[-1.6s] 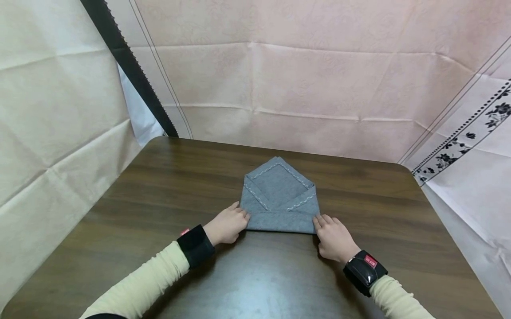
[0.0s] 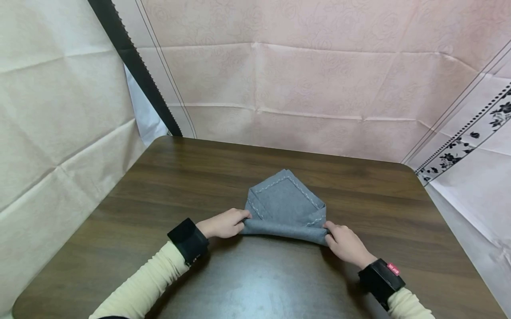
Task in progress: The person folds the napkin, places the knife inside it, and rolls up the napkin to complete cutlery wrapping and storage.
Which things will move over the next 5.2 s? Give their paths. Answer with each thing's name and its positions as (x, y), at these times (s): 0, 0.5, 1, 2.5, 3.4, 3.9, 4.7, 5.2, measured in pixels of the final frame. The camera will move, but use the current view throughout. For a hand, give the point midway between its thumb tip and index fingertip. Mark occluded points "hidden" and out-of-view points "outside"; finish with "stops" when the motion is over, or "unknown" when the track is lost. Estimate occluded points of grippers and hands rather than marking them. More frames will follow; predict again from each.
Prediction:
left hand: (247, 221) (247, 213) (262, 230) (250, 225) (253, 204) (252, 205) (252, 219) (249, 224)
right hand: (323, 232) (326, 225) (305, 235) (325, 241) (326, 222) (328, 224) (315, 229) (318, 233)

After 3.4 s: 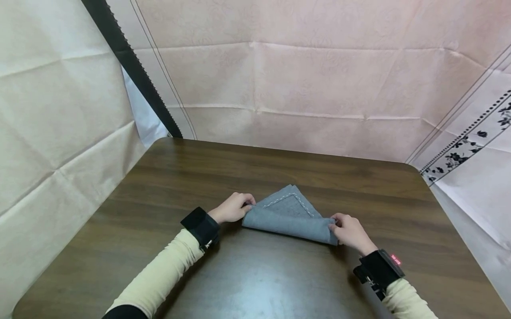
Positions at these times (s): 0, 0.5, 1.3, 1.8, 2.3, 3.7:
gray cloth napkin: (289, 217) (288, 216) (288, 215) (285, 223) (284, 232) (284, 215)
left hand: (252, 206) (252, 207) (251, 222) (248, 227) (243, 220) (256, 215)
right hand: (327, 224) (329, 227) (316, 232) (319, 236) (322, 233) (305, 220)

